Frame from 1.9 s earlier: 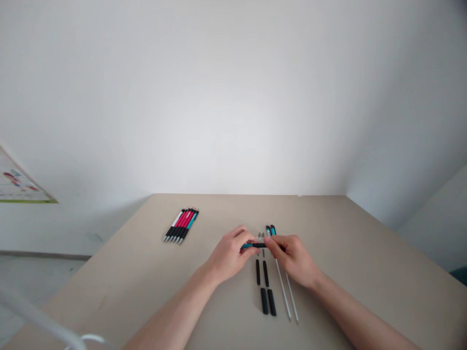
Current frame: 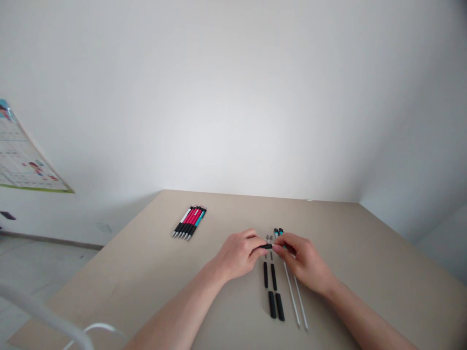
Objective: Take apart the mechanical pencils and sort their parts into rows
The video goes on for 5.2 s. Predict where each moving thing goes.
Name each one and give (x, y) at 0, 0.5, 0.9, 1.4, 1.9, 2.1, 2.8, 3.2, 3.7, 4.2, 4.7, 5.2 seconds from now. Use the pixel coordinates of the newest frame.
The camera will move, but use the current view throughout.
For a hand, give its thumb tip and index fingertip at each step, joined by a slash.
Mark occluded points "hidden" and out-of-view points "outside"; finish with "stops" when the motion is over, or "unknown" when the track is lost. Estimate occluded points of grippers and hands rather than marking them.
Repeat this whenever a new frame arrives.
teal pencil barrel: (260, 247) (253, 237) (248, 231) (229, 267) (229, 270) (228, 269) (228, 270) (227, 269) (227, 269) (254, 244) (248, 248) (244, 243)
silver cone tip: hidden hidden (263, 225) (259, 232) (259, 234) (260, 235) stops
black rubber grip: (267, 247) (257, 235) (251, 228) (247, 225) (250, 227) (251, 226) (253, 228) (254, 229) (254, 229) (260, 241) (260, 245) (266, 240)
left hand: (266, 250)/(268, 249) (257, 238)/(259, 239) (251, 232)/(253, 233) (249, 226)/(253, 236) (251, 228)/(254, 238) (252, 228)/(252, 238) (254, 230)/(255, 239) (256, 231)/(257, 241) (255, 231)/(258, 241) (260, 244)/(264, 250) (260, 248)/(257, 255) (260, 243)/(260, 242)
right hand: (274, 244)/(276, 253) (284, 229)/(279, 233) (267, 225)/(261, 227) (266, 231)/(259, 235) (266, 232)/(258, 236) (273, 227)/(262, 230) (269, 233)/(266, 236) (273, 234)/(268, 235) (272, 232)/(266, 230) (262, 240)/(273, 253) (269, 243)/(277, 255) (268, 245)/(262, 243)

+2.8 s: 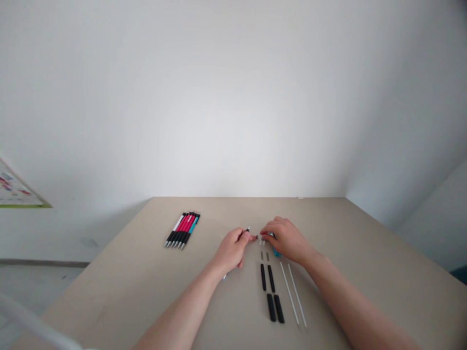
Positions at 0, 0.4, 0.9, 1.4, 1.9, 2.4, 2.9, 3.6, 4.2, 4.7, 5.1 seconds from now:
teal pencil barrel: (225, 276) (224, 276) (224, 275) (250, 247) (244, 252) (240, 247) (236, 243) (239, 249) (239, 244) stops
black rubber grip: (247, 230) (249, 232) (249, 232) (256, 244) (256, 248) (261, 243) (256, 239) (257, 245) (255, 256) (261, 307) (263, 303)
thin black tube: hidden hidden hidden hidden hidden (249, 242) (243, 234) (248, 245) (245, 235) (240, 231) (242, 232)
left hand: (249, 232)/(250, 242) (251, 233)/(252, 243) (250, 233)/(254, 243) (256, 247)/(260, 252) (256, 250)/(253, 258) (256, 246)/(256, 245) (247, 237)/(246, 251) (254, 249)/(250, 263) (255, 247)/(254, 232) (249, 242)/(254, 237) (250, 245)/(254, 241)
right hand: (264, 234)/(261, 237) (268, 235)/(263, 236) (267, 233)/(261, 231) (257, 242)/(269, 255) (264, 245)/(273, 256) (263, 247)/(257, 246) (264, 244)/(260, 240) (260, 253)/(260, 244) (259, 269)/(253, 253) (266, 325)/(259, 300) (268, 323)/(261, 297)

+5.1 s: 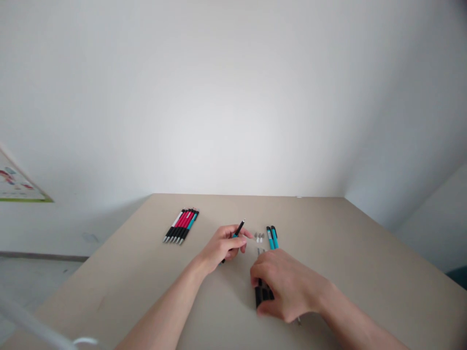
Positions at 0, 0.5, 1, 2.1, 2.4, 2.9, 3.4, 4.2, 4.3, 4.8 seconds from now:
teal pencil barrel: (234, 237) (231, 246) (238, 247) (242, 243) (243, 244) (242, 244) (241, 245) (242, 245) (241, 245) (238, 244)
thin black tube: (239, 228) (242, 228) (250, 244) (252, 240) (253, 241) (254, 244) (253, 244) (252, 243) (252, 243) (255, 238)
left hand: (247, 241)/(252, 237) (243, 236)/(252, 237) (252, 245)/(255, 247) (249, 245)/(251, 248) (249, 244)/(255, 248) (246, 245)/(250, 252) (247, 245)/(250, 253) (245, 245)/(246, 256) (244, 244)/(246, 256) (250, 243)/(254, 239)
right hand: (262, 317)/(256, 292) (256, 287)/(262, 282) (258, 236)/(270, 253) (258, 236)/(269, 251) (259, 237)/(261, 244) (258, 237)/(265, 249) (258, 237)/(268, 251) (258, 237)/(263, 246) (260, 238)/(262, 243) (266, 238)/(264, 239)

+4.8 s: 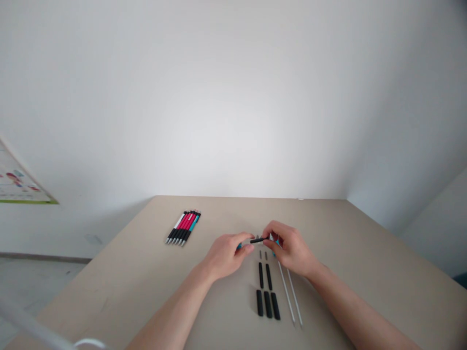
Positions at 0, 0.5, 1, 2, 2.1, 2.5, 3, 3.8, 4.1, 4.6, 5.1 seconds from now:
thin black tube: (257, 240) (259, 240) (261, 236) (257, 253) (257, 254) (255, 248) (257, 251) (256, 251) (255, 248) (253, 267) (253, 272)
thin white refill tube: (247, 243) (248, 244) (244, 239) (244, 249) (244, 249) (245, 244) (245, 245) (245, 245) (245, 243) (246, 256) (246, 257)
left hand: (251, 246)/(255, 242) (249, 245)/(251, 253) (245, 240)/(248, 246) (251, 249)/(249, 260) (251, 249)/(249, 259) (251, 247)/(250, 252) (251, 246)/(254, 248) (257, 260)/(255, 242) (260, 262)/(254, 238) (254, 286)/(257, 260) (254, 288)/(255, 261)
right hand: (268, 241)/(265, 242) (269, 239)/(264, 241) (270, 235)/(265, 234) (265, 242)/(258, 246) (264, 244)/(257, 248) (262, 240)/(259, 244) (259, 248)/(260, 251) (256, 247)/(260, 243) (255, 245)/(262, 242) (270, 227)/(275, 234) (272, 226)/(277, 233)

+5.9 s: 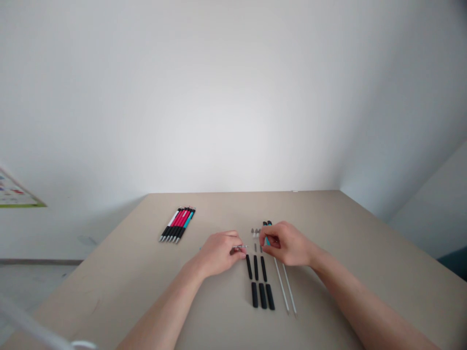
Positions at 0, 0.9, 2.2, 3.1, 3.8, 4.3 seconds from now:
teal pencil barrel: (233, 251) (204, 250) (204, 251) hidden (203, 250) (203, 251)
small metal spring: (244, 248) (247, 250) (249, 251) hidden (256, 239) (255, 242)
thin white refill tube: (239, 249) (242, 250) (244, 251) (247, 247) (244, 240) (243, 245)
left hand: (244, 255)/(242, 256) (247, 256)/(247, 258) (248, 256)/(249, 258) (248, 250)/(253, 255) (244, 241)/(245, 249) (247, 245)/(248, 251)
right hand: (267, 248)/(263, 248) (268, 259)/(259, 263) (266, 264)/(263, 262) (251, 248)/(261, 253) (264, 241)/(260, 244) (267, 243)/(259, 246)

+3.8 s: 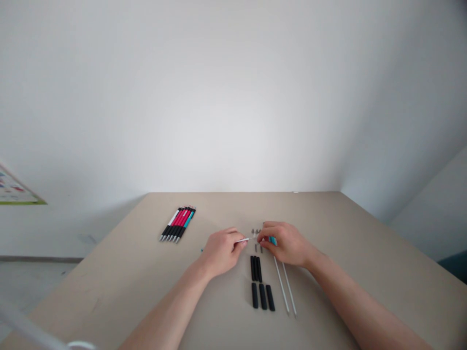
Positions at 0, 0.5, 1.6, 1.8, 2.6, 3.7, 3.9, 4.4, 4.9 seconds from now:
thin white refill tube: (244, 240) (243, 245) (248, 249) (249, 251) (249, 250) (287, 238) (299, 269) (298, 289) (295, 289)
left hand: (244, 241)/(245, 249) (247, 246)/(248, 252) (248, 249)/(254, 253) (248, 250)/(255, 254) (249, 250)/(254, 254) (233, 229)/(244, 224) (231, 229)/(244, 228) stops
right hand: (264, 242)/(260, 244) (267, 243)/(259, 246) (265, 244)/(262, 246) (264, 244)/(258, 242) (264, 244)/(258, 243) (291, 236)/(291, 243) (306, 264)/(305, 274) (303, 282)/(309, 298) (282, 275)/(301, 292)

